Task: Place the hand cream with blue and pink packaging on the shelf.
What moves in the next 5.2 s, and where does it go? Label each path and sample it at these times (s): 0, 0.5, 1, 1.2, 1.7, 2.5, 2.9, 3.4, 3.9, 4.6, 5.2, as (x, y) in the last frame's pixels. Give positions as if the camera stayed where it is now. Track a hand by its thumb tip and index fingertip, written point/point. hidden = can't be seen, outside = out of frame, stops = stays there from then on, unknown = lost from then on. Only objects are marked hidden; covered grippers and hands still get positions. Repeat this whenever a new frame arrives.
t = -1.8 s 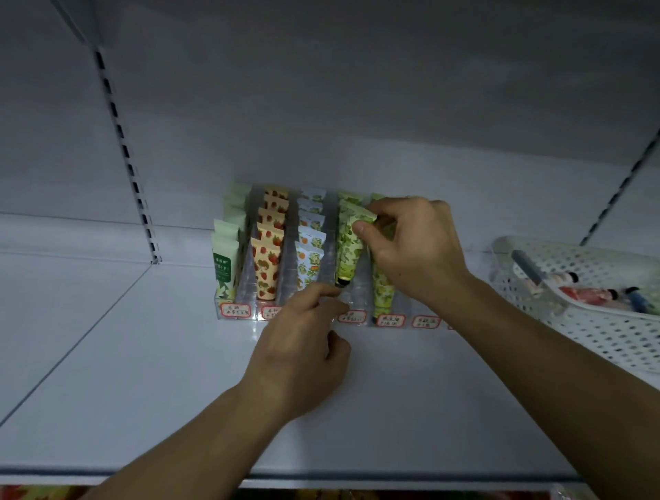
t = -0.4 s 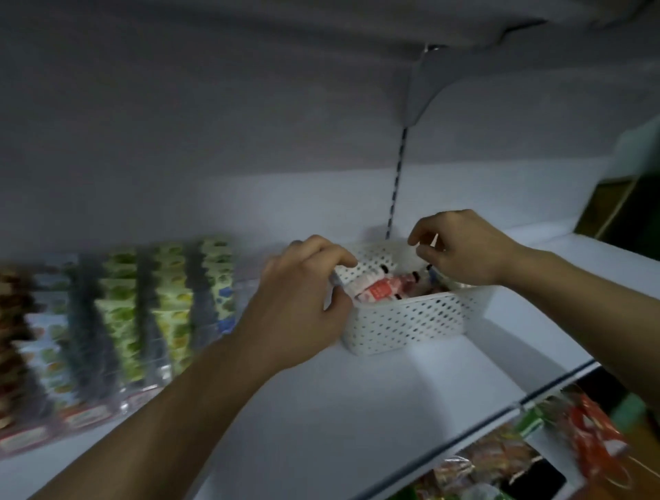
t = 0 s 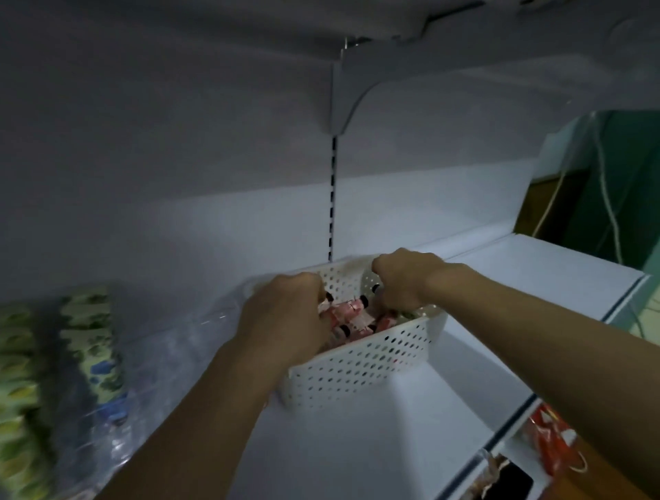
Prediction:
blueberry-pattern hand cream tube: hidden (327, 265) (304, 267) (297, 260) (282, 261) (243, 238) (281, 265) (253, 233) outside outside outside
green fruit-pattern hand cream tube: hidden hidden hidden (302, 360) (318, 256) (275, 238) (308, 264) (293, 227) (84, 279) (101, 442) (103, 442)
blueberry-pattern hand cream tube: hidden hidden hidden hidden hidden (286, 263) (311, 290) (301, 254) (109, 309) (112, 455) (116, 468)
pink hand cream tube: hidden hidden hidden hidden hidden hidden hidden (323, 286) (186, 296) (169, 282) (133, 298)
left hand: (328, 305)/(326, 293) (359, 280)/(336, 251) (312, 282)/(313, 274) (307, 274)/(302, 275) (309, 278)/(304, 276) (297, 277)/(286, 265) (310, 309)/(298, 288) (317, 288)/(297, 265) (109, 339)/(64, 330) (105, 491)/(112, 468) (110, 493)/(130, 454)
right hand: (371, 304)/(383, 287) (325, 251)/(327, 254) (351, 359)/(335, 355) (332, 344)/(321, 345) (325, 225)/(311, 243) (311, 264)/(297, 251) (344, 369)/(338, 369) (334, 249)/(334, 286) (174, 307)/(165, 299) (153, 284)/(163, 279) (122, 283)/(146, 285)

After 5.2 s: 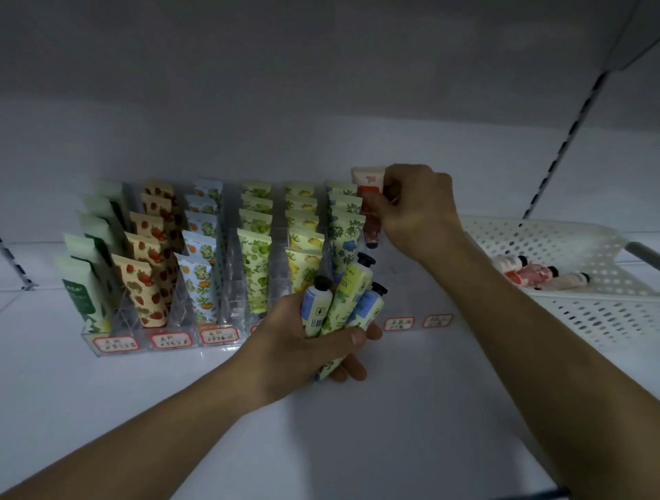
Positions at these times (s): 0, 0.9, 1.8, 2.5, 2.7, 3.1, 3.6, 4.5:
blueberry-pattern hand cream tube: (316, 308) (296, 304) (273, 307) (307, 343) (305, 339) (299, 330) (227, 266) (151, 293)
green fruit-pattern hand cream tube: (346, 297) (328, 290) (325, 285) (351, 340) (350, 330) (352, 320) (306, 289) (249, 268)
blueberry-pattern hand cream tube: (360, 315) (348, 314) (395, 219) (352, 256) (348, 265) (353, 252) stops
left hand: (356, 329)/(367, 311) (359, 339)/(367, 294) (320, 310)/(297, 333) (342, 360)/(314, 367) (329, 356)/(317, 360) (334, 349)/(327, 345) (288, 265)/(281, 256) (189, 279)/(194, 308)
right hand: (365, 186)/(375, 194) (356, 305)/(356, 291) (379, 236)/(377, 242) (347, 244)/(364, 268) (337, 260)/(369, 280) (355, 256)/(358, 289) (316, 288)/(300, 302) (249, 257)/(279, 263)

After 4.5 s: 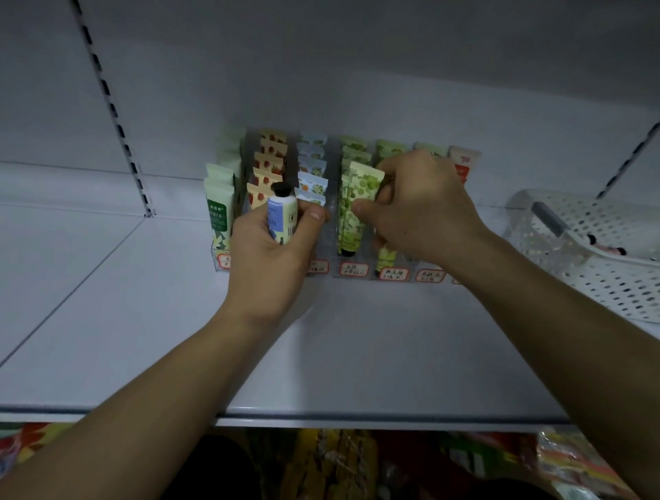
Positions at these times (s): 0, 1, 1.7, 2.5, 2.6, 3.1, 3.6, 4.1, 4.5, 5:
blueberry-pattern hand cream tube: (282, 216) (387, 268) (513, 180) (476, 199) (456, 213) (436, 230) (443, 218) stops
green fruit-pattern hand cream tube: (357, 206) (356, 222) stops
pink hand cream tube: hidden hidden hidden hidden hidden hidden hidden hidden (595, 266) (620, 213)
left hand: (313, 207)/(315, 232) (390, 276)/(406, 256) (457, 249)/(471, 229) (469, 311)/(476, 300) (469, 308)/(475, 297) (470, 308)/(476, 299) (469, 308)/(482, 300) (590, 208)/(600, 214) (599, 208)/(601, 242) (632, 221)/(627, 196)
right hand: (354, 199)/(378, 207) (413, 227)/(407, 210) (493, 195)/(503, 184) (477, 186)/(474, 188) (464, 191)/(459, 192) (426, 219)/(447, 230) (569, 180)/(571, 207) (650, 240)/(640, 260) (615, 278)/(588, 249) (655, 175)/(640, 207)

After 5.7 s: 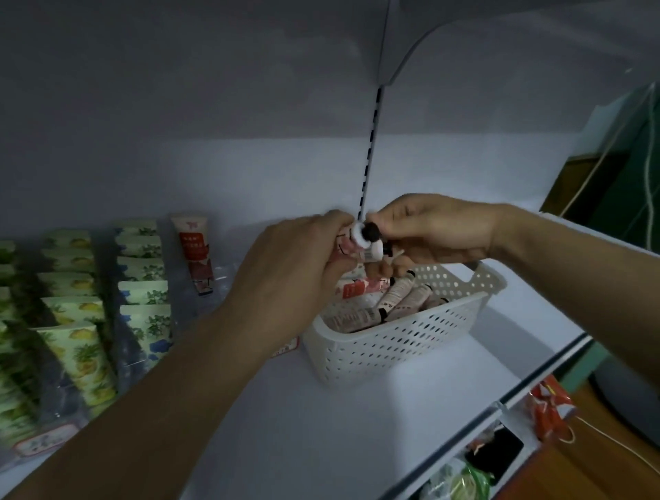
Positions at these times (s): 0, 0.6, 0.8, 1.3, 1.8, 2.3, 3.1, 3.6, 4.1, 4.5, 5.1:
pink hand cream tube: (349, 243) (306, 213) (296, 199) (102, 402) (117, 384) (116, 387) (122, 390) (113, 399) (108, 391) (146, 390) (145, 411)
pink hand cream tube: (373, 250) (321, 206) (309, 207) (136, 362) (147, 361) (147, 361) (164, 371) (189, 348) (229, 263) (224, 259) (210, 277)
pink hand cream tube: (359, 289) (351, 220) (337, 192) (204, 207) (226, 243) (203, 249) (195, 236) stops
left hand: (361, 259)/(359, 229) (357, 227)/(336, 217) (369, 231)/(337, 198) (168, 366)/(173, 362) (167, 370)/(173, 363) (171, 372)/(177, 365) (173, 377)/(192, 363) (175, 393)/(194, 360) (150, 369)/(180, 372) (190, 376)/(192, 387) (147, 407)/(193, 376)
right hand: (365, 216)/(359, 257) (355, 220)/(350, 226) (345, 202)/(331, 191) (206, 191)/(198, 212) (221, 246)/(222, 239) (190, 259)/(208, 244) (208, 270)/(211, 275) (194, 294)/(214, 304) (207, 291)/(210, 260) (208, 269)/(221, 250) (200, 279)/(221, 284)

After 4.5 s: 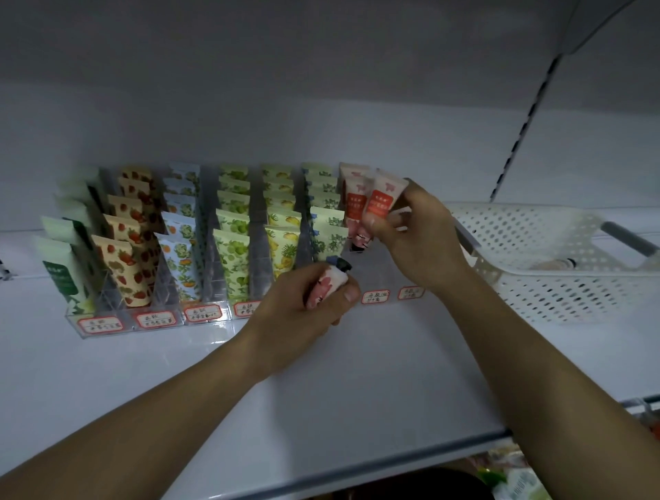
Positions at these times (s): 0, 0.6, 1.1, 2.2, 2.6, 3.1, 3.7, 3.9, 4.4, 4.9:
pink hand cream tube: (326, 287) (328, 299) (333, 283) (368, 233) (365, 240) (368, 221) stops
pink hand cream tube: (377, 207) (360, 221) (361, 200) stops
bunch of pink hand cream tubes: hidden hidden hidden hidden hidden hidden (520, 223) (536, 211) (521, 207) (510, 188)
left hand: (356, 285)/(351, 297) (329, 297)/(356, 287) (354, 293)/(322, 274) (349, 320)/(367, 300) (348, 337)/(366, 315) (483, 258)/(507, 238) (520, 232)/(520, 211) (519, 236)/(526, 187) (514, 218)/(510, 202) (506, 201)/(501, 183)
right hand: (366, 212)/(376, 199) (354, 221)/(371, 228) (344, 273)/(352, 263) (373, 204)/(380, 216) (360, 226)/(377, 231) (566, 279)/(528, 258) (529, 253)/(521, 250) (541, 224)/(540, 243) (543, 293)/(523, 290) (505, 248)/(483, 248)

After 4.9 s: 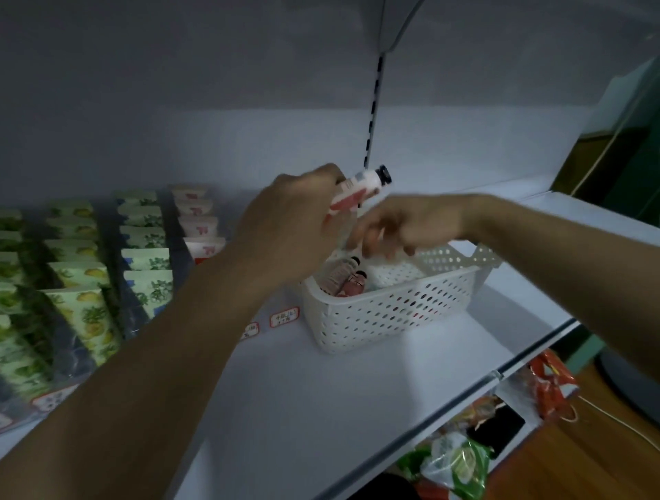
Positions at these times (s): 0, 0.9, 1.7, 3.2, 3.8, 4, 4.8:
bunch of pink hand cream tubes: (353, 194) (343, 192) (342, 184) (333, 196) (166, 371) (186, 371) (171, 411)
pink hand cream tube: hidden hidden hidden (382, 248) (234, 214) (253, 219) (246, 270)
left hand: (350, 208)/(345, 189) (346, 226)/(333, 183) (343, 215)/(335, 167) (355, 226)/(334, 178) (214, 396)/(183, 321) (211, 403)/(193, 321) (187, 429)/(192, 357)
right hand: (369, 251)/(352, 252) (358, 282)/(347, 273) (376, 292)/(373, 279) (376, 257)/(385, 260) (216, 201)/(215, 222) (223, 218)/(237, 224) (242, 262)/(242, 252)

